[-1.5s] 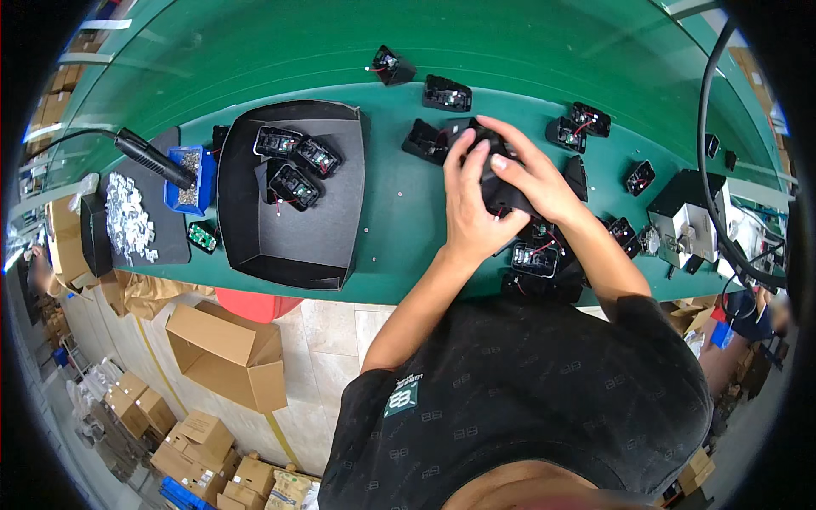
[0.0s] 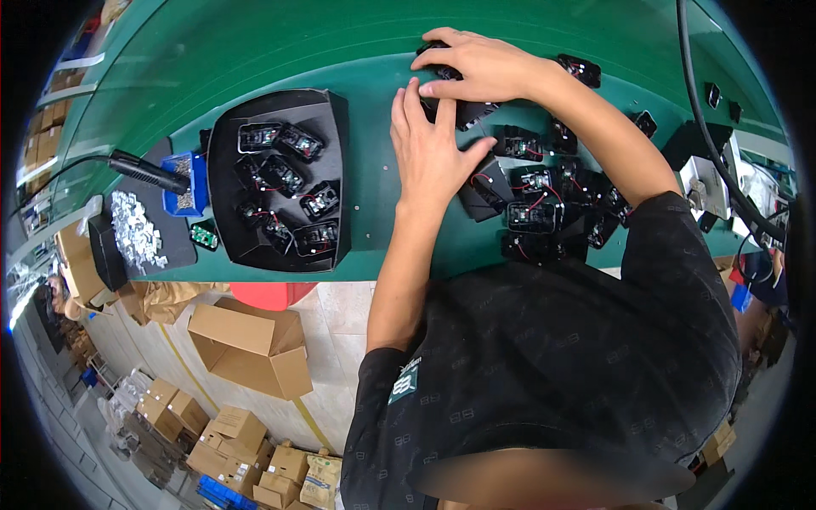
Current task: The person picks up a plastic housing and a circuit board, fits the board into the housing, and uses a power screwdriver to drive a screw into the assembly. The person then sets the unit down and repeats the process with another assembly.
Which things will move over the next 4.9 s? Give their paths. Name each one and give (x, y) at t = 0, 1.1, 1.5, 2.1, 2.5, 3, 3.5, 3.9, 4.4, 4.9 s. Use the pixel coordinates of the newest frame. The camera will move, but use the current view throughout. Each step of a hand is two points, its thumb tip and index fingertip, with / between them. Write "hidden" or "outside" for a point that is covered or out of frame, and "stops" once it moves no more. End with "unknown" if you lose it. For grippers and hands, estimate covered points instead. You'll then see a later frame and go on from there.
black plastic housing with circuit board: (578, 71) (578, 71) (553, 122) (489, 120) stops
bunch of black plastic housings: (451, 89) (292, 164) hidden hidden hidden hidden hidden hidden hidden hidden
bunch of black plastic housings: (520, 185) (520, 185) (543, 188) (540, 180) (540, 188) (536, 199) (511, 222) (517, 209) (510, 181) (270, 208)
left hand: (483, 142)/(450, 87) (370, 238)/(319, 201) (532, 246)/(543, 170) (546, 234)/(529, 161) (542, 229)/(522, 173) (519, 229)/(506, 202) (479, 273)/(486, 209) (486, 266)/(484, 220) (502, 228)/(483, 184) (299, 241)/(232, 248)
right hand: (429, 92)/(421, 65) (433, 127)/(409, 47) (546, 174)/(541, 97) (547, 177)/(528, 119) (555, 178)/(533, 136) (535, 199)/(523, 159) (526, 217)/(515, 190) (530, 173)/(510, 180) (539, 116)/(503, 133) (289, 205)/(266, 155)

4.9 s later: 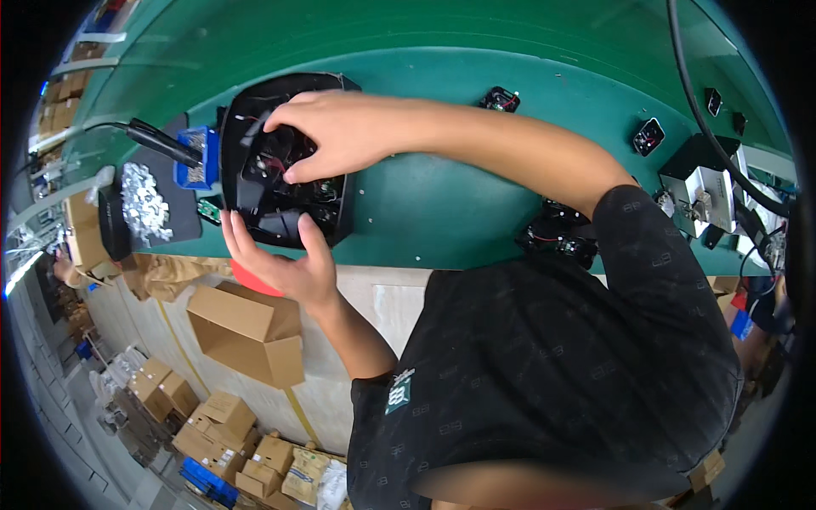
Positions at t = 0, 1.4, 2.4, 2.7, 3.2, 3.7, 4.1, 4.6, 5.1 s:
black plastic housing with circuit board: (648, 136) (648, 136) (648, 136) (648, 136) (648, 136) (648, 136) (648, 136) (643, 122) (495, 190)
black plastic housing with circuit board: (500, 101) (500, 101) (500, 101) (500, 101) (511, 155) (513, 218) hidden hidden hidden
bunch of black plastic housings: (558, 232) (560, 218) (293, 172) (284, 163) hidden hidden hidden hidden hidden
pair of black plastic housings: hidden (584, 151) (584, 151) (584, 151) (596, 141) (559, 200) (272, 169) hidden hidden
left hand: (300, 214)/(233, 213) (548, 227)/(559, 189) (320, 203)/(206, 177) (449, 250)/(396, 203) (513, 175)/(520, 136) (509, 240)/(512, 189) (298, 197)/(240, 181) (259, 207)/(226, 197) (489, 198)/(479, 147)
right hand: (293, 176)/(276, 128) (565, 211)/(590, 180) (332, 197)/(295, 125) (495, 138)/(484, 83) (585, 151)/(596, 136) (566, 192)/(553, 169) (281, 180)/(276, 151) (607, 128)/(633, 108) (540, 227)/(562, 175)

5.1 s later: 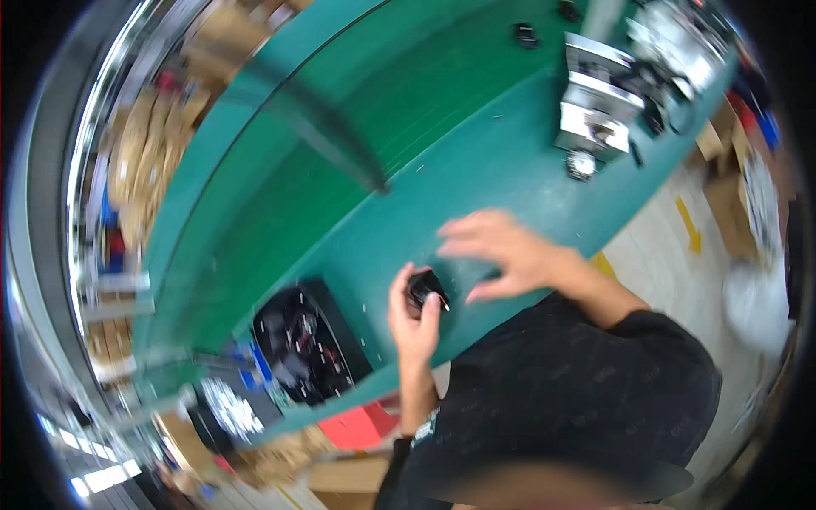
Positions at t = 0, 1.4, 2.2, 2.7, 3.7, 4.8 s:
black electric screwdriver: (644, 82) (688, 46) (669, 51) (681, 75) (672, 104) (637, 93)
black plastic housing with circuit board: (525, 36) (525, 36) (494, 178) (498, 201) hidden (498, 202)
left hand: (435, 296)/(409, 267) (528, 62)/(502, 20) (492, 210)/(471, 157) (499, 232)/(480, 183) unknown
right hand: (475, 292)/(448, 250) (710, 63)/(704, 46) (673, 55)/(675, 38) (700, 71)/(695, 56) (702, 101)/(694, 79) (638, 94)/(635, 74)

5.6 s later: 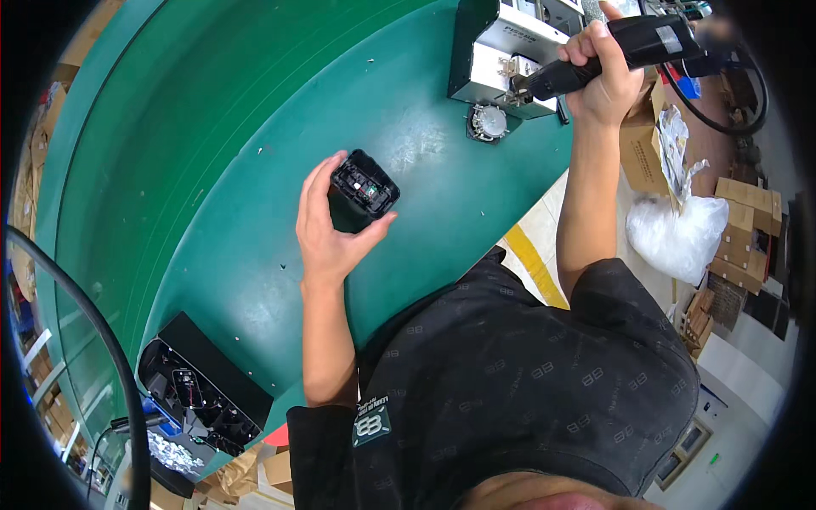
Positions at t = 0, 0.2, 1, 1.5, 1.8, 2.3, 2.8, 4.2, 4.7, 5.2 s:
black electric screwdriver: (609, 56) (605, 62) (543, 126) (511, 151) (516, 157) (521, 155) (491, 182) (584, 230) (641, 90) (616, 77)
black plastic housing with circuit board: (365, 185) (364, 189) (391, 220) (409, 230) (409, 230) (409, 230) (400, 212) (415, 216) (359, 214) (352, 213)
left hand: (385, 213)/(332, 156) (388, 212)/(338, 159) (424, 238)/(393, 174) (410, 217)/(406, 210) (408, 214)/(408, 206) (403, 255)/(372, 162) (408, 240)/(389, 179) (425, 242)/(400, 186) (392, 241)/(333, 170) (401, 248)/(331, 183)
right hand: (597, 32)/(599, 7) (607, 37)/(601, 10) (584, 106)/(561, 51) (551, 145)/(515, 66) (557, 162)/(528, 84) (544, 153)/(524, 68) (477, 191)/(473, 127) (590, 280)/(611, 186) (622, 67)/(644, 44) (593, 91)/(600, 44)

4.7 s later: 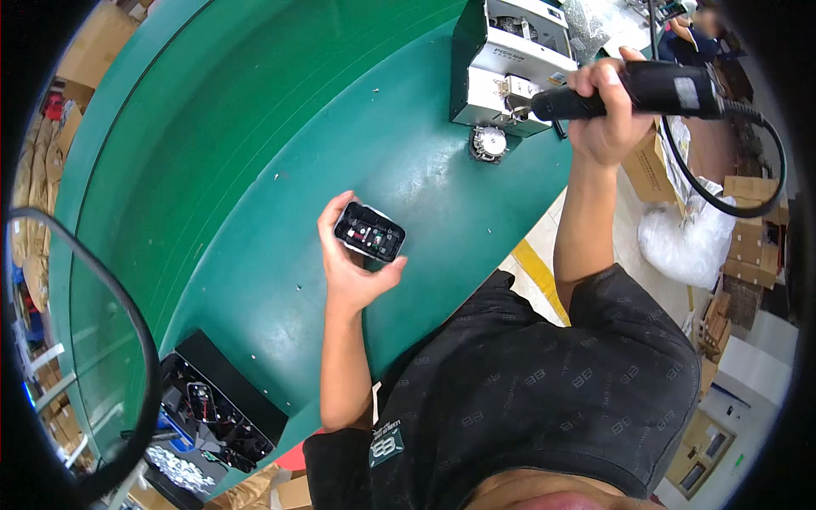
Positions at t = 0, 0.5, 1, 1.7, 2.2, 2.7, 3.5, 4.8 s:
black electric screwdriver: (625, 93) (598, 84) (572, 50) (475, 161) (466, 153) (453, 151) (619, 106) (587, 60)
black plastic housing with circuit board: (370, 233) (364, 233) (366, 229) (386, 230) (386, 229) (386, 233) (382, 227) (388, 222)
left hand: (402, 260)/(345, 194) (410, 266)/(344, 206) (404, 250)/(343, 198) (420, 236)/(378, 203) (419, 235)/(380, 202) (421, 238)/(383, 206) (401, 237)/(370, 204) (405, 237)/(373, 202)
right hand: (604, 74)/(623, 47) (579, 101)/(580, 54) (541, 22)/(549, 10) (493, 171)/(474, 99) (459, 160)/(443, 91) (428, 168)/(434, 131) (612, 87)/(623, 51) (564, 47)/(565, 22)

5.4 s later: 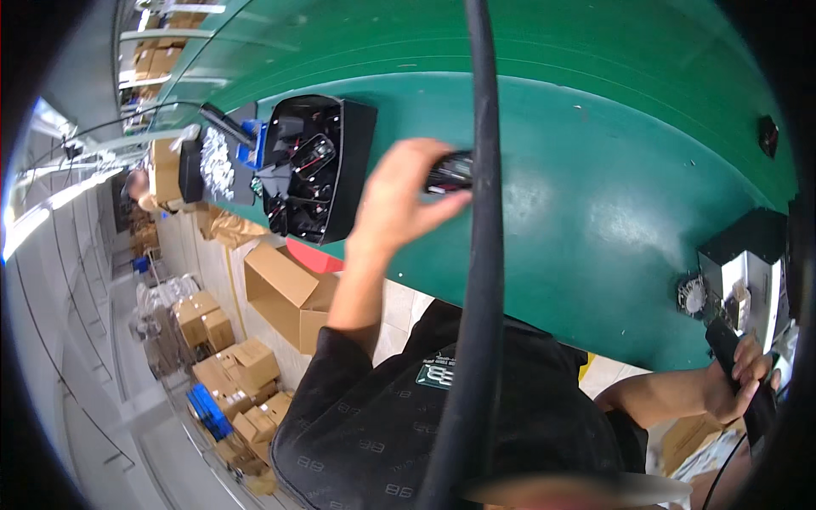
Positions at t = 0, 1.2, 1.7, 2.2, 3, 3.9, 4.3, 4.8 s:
black electric screwdriver: (745, 380) (723, 434) (736, 439) hidden hidden hidden (767, 387) (770, 380)
black plastic housing with circuit board: (768, 135) (768, 135) (762, 141) (741, 195) (722, 206) (724, 202) (697, 243) (700, 300)
left hand: (463, 195)/(448, 149) (724, 125)/(736, 77) (750, 158)/(762, 113) (706, 225)/(742, 133) (686, 224)/(740, 166) (687, 227)/(741, 161) (638, 272)/(720, 218) (642, 323)/(724, 279)
right hand: (750, 383)/(771, 372) (704, 433)/(730, 424) (719, 426)/(746, 414) unknown

